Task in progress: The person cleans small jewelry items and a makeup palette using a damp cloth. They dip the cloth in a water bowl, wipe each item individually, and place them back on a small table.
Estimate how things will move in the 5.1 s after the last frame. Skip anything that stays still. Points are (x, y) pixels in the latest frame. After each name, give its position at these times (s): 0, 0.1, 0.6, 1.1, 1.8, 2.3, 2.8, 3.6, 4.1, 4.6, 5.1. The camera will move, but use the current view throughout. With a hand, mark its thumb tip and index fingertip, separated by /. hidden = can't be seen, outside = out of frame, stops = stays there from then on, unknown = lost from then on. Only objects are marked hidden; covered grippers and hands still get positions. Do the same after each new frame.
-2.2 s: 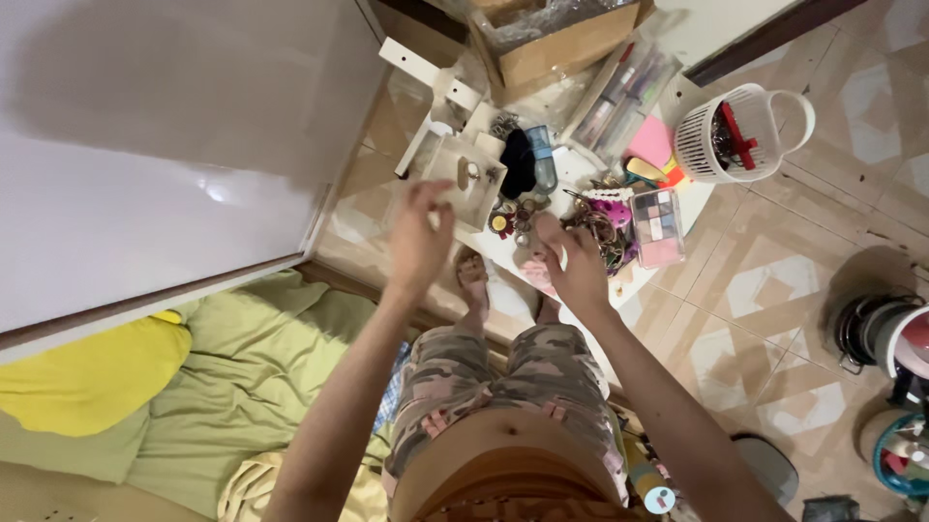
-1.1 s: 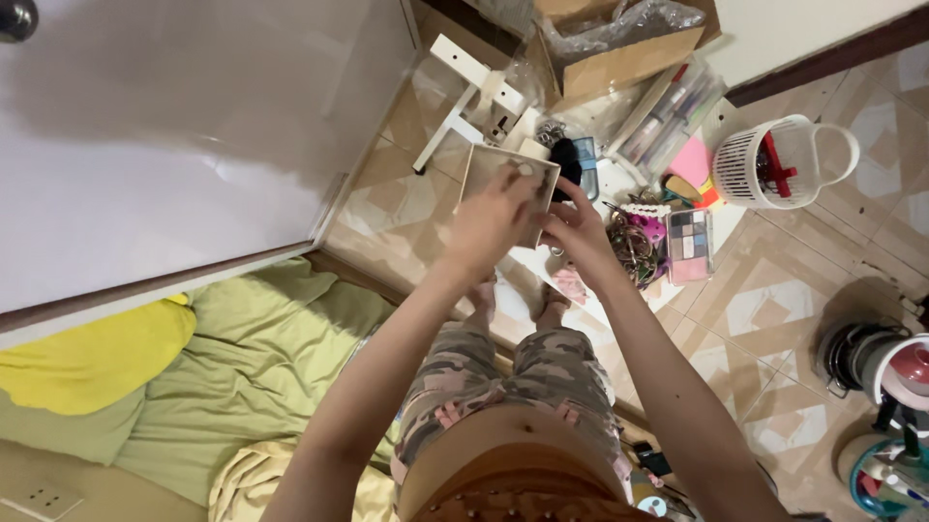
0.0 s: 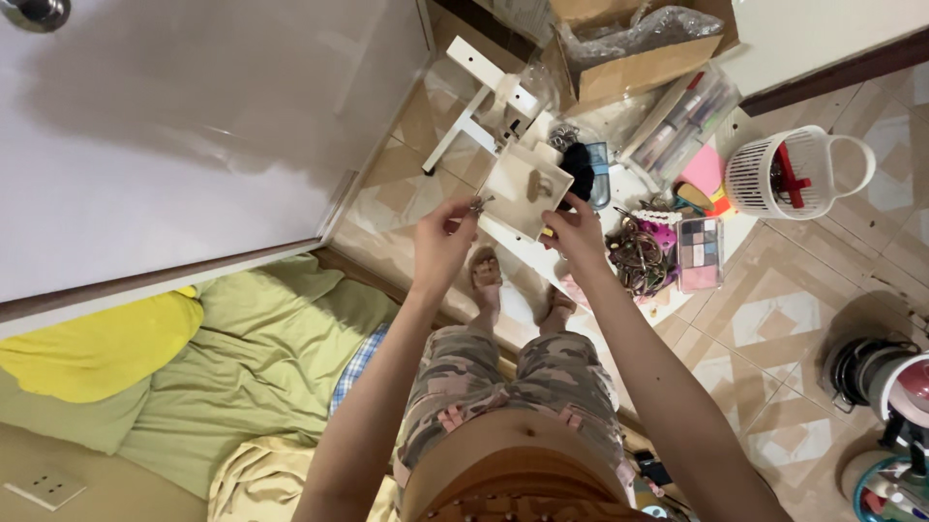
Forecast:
square cream plastic tray: (523, 191) (525, 193) (483, 192) stops
black cloth: (578, 170) (578, 170) (578, 170) (578, 170) (578, 170) (579, 142) (819, 280) (835, 450) outside outside (788, 260)
small silver jewelry piece: (479, 204) (479, 205) (511, 215) (595, 250) (645, 272) (630, 273) hidden hidden hidden outside (802, 294)
oblong bronze hair clip: (533, 186) (534, 186) (491, 178) stops
left hand: (471, 216)/(475, 201) (474, 215)/(478, 203) (503, 223)/(509, 211) (584, 261)/(591, 253) (546, 218)/(539, 183) (555, 176)/(551, 149) (593, 251)/(627, 232) (604, 261)/(657, 294) (765, 348)/(762, 338) (865, 330)/(857, 329) (718, 274)/(703, 272)
right hand: (546, 216)/(559, 196) (546, 218)/(559, 195) (563, 225)/(565, 210) (606, 258)/(603, 251) (639, 276)/(631, 276) (637, 276)/(632, 273) (682, 249)/(669, 245) (687, 322)/(670, 303) (840, 382)/(838, 373) outside (795, 296)/(789, 294)

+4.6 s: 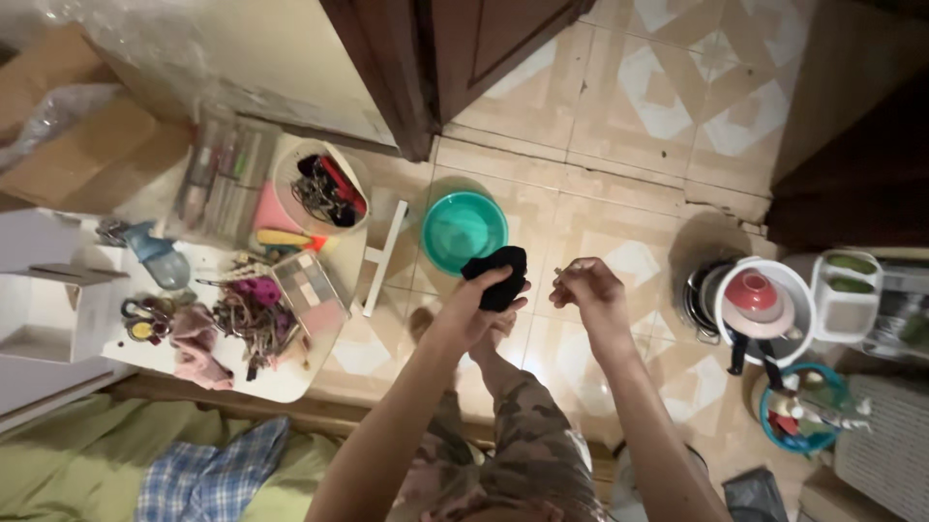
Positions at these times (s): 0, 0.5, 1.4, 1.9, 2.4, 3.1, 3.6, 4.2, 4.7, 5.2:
black cloth: (498, 277) (456, 254) (454, 249) (451, 239) (465, 255) (403, 233) (304, 278) (77, 318) (67, 285) (41, 200)
small silver jewelry piece: (560, 273) (515, 254) (495, 255) (486, 256) (495, 261) (469, 202) (372, 190) (228, 206) (208, 190) hidden
left hand: (503, 273)/(514, 272) (466, 253)/(463, 255) (461, 252)/(455, 263) (459, 250)/(462, 236) (468, 245)/(471, 262) (410, 228)/(422, 220) (322, 254)/(349, 230) (173, 256)/(154, 227) (112, 236)/(129, 213) (155, 181)/(146, 155)
right hand: (568, 273)/(568, 272) (519, 250)/(517, 250) (485, 252)/(485, 253) (486, 253)/(487, 256) (496, 260)/(495, 264) (475, 202)/(472, 203) (385, 194)/(380, 202) (244, 219)/(231, 207) (229, 195)/(211, 180) (243, 165)/(227, 146)

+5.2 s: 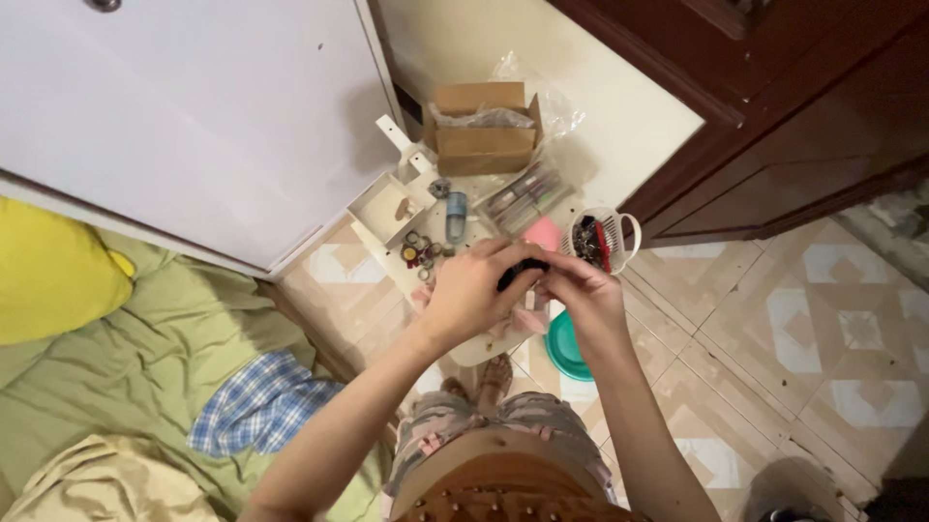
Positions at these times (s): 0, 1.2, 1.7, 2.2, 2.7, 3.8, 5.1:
black cloth: (520, 271) (500, 244) (480, 217) (511, 241) (501, 229) (495, 266) (479, 224)
left hand: (534, 275)/(539, 255) (511, 249)/(515, 234) (499, 216)/(491, 202) (525, 250)/(527, 228) (521, 238)/(517, 214) (513, 251)/(521, 247) (502, 227)/(496, 197)
right hand: (548, 278)/(544, 257) (536, 268)/(536, 253) (538, 265)/(539, 251) (545, 264)/(545, 251) (547, 262)/(546, 247) (553, 258)/(548, 243) (544, 266)/(547, 238)

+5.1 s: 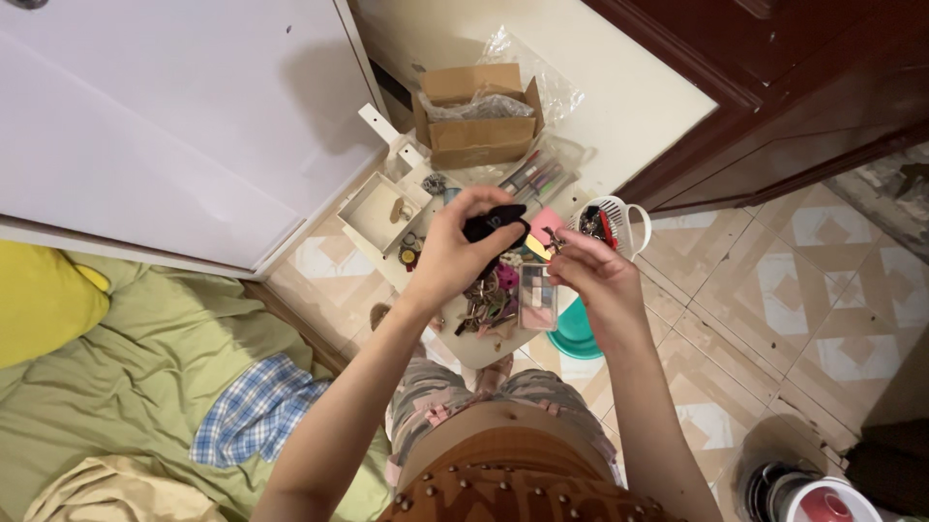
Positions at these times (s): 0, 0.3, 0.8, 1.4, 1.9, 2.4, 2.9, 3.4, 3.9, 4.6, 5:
black cloth: (495, 228) (533, 261) (518, 236) (530, 244) (530, 253) (524, 255) (518, 249) (527, 253) (528, 248) (532, 256) (536, 243)
small silver jewelry piece: (553, 241) (551, 244) (547, 250) hidden hidden hidden (552, 236) (553, 224) (564, 236) (570, 234) (577, 231)
left hand: (521, 231)/(512, 199) (551, 270)/(551, 248) (536, 240)/(530, 221) (550, 250)/(546, 232) (544, 258)/(548, 242) (543, 263)/(545, 244) (541, 253)/(537, 232) (546, 258)/(544, 236) (551, 255)/(551, 225) (556, 250)/(565, 234) (561, 243)/(569, 227)
right hand: (561, 264)/(561, 233) (557, 269)/(558, 239) (557, 271)/(555, 247) (559, 269)/(559, 248) (559, 269)/(556, 246) (557, 267)/(556, 243) (568, 256)/(560, 235) (579, 254)/(566, 231) (569, 257)/(570, 238) (572, 252)/(580, 236) (580, 252)/(586, 230)

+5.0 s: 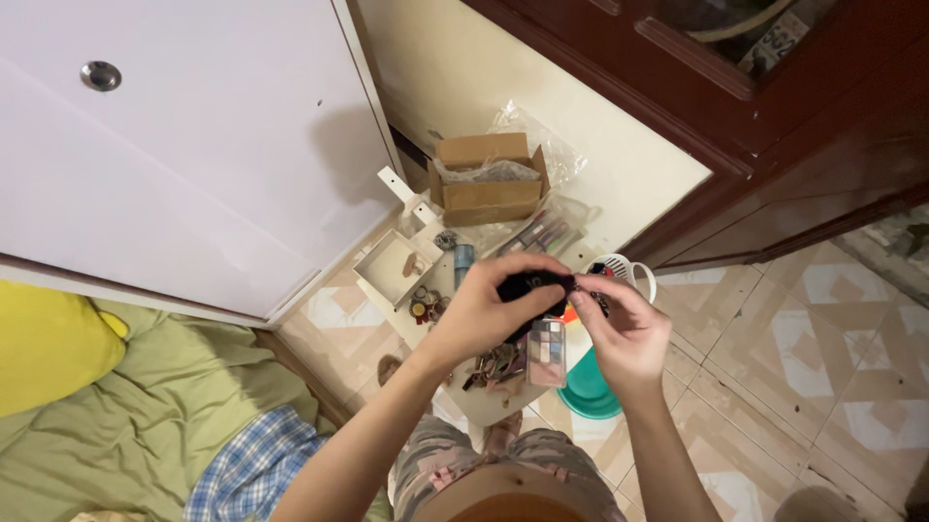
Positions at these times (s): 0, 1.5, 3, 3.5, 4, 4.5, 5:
black cloth: (533, 291) (555, 300) (536, 285) (536, 289) (528, 290) (530, 270) (542, 275)
small silver jewelry piece: (573, 280) hidden (592, 275) (572, 289) (565, 279) stops
left hand: (556, 292)/(563, 277) (576, 302)/(577, 283) (551, 275)/(558, 253) (554, 287)/(564, 264) (545, 278)/(552, 271) (544, 271)/(542, 252) (557, 278)/(553, 256)
right hand: (577, 300)/(582, 279) (590, 308)/(590, 289) (613, 286)/(612, 273) (594, 289)/(585, 273) (576, 293)/(570, 281) (586, 282)/(578, 279) (576, 286)/(570, 284)

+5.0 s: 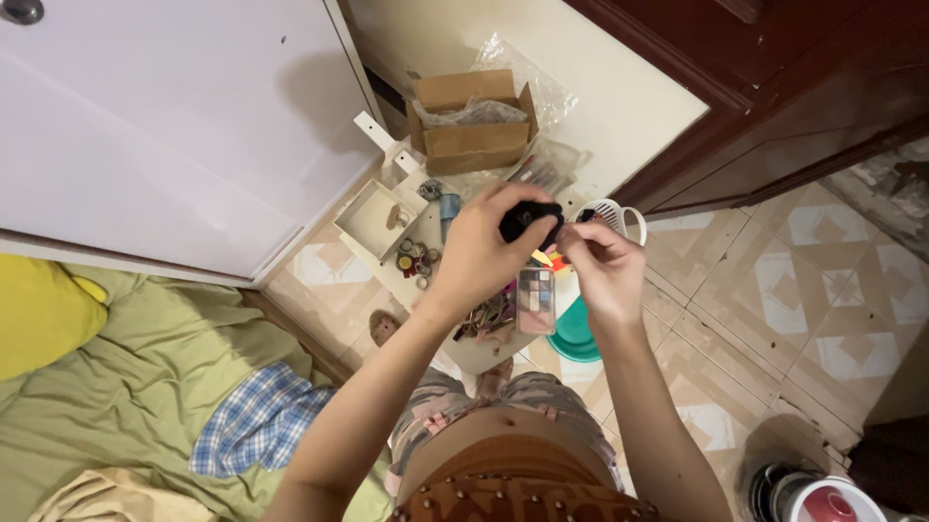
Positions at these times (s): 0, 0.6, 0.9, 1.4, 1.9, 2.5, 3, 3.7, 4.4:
black cloth: (530, 222) (398, 240) (351, 254) (365, 262) (374, 267) (357, 252) (343, 240) (365, 244) (413, 231)
small silver jewelry piece: (560, 229) (528, 238) (501, 250) (487, 288) (482, 292) hidden hidden hidden hidden
oblong bronze hair clip: (393, 216) (393, 216) (393, 216) (393, 216) (393, 216) hidden hidden (406, 215) (420, 243)
left hand: (546, 225)/(541, 201) (395, 223)/(394, 214) (345, 233)/(348, 225) (368, 245)/(374, 238) (379, 252)/(385, 246) (359, 237)/(366, 230) (345, 225)/(350, 218) (371, 228)/(374, 217) (428, 232)/(423, 210)
right hand: (566, 234)/(560, 232) (549, 243)/(541, 242) (517, 257)/(512, 254) (494, 294)/(495, 293) (494, 294)/(498, 294) (407, 255)/(417, 241) (426, 252)/(425, 248) (443, 247)/(442, 236) (468, 265)/(461, 258)

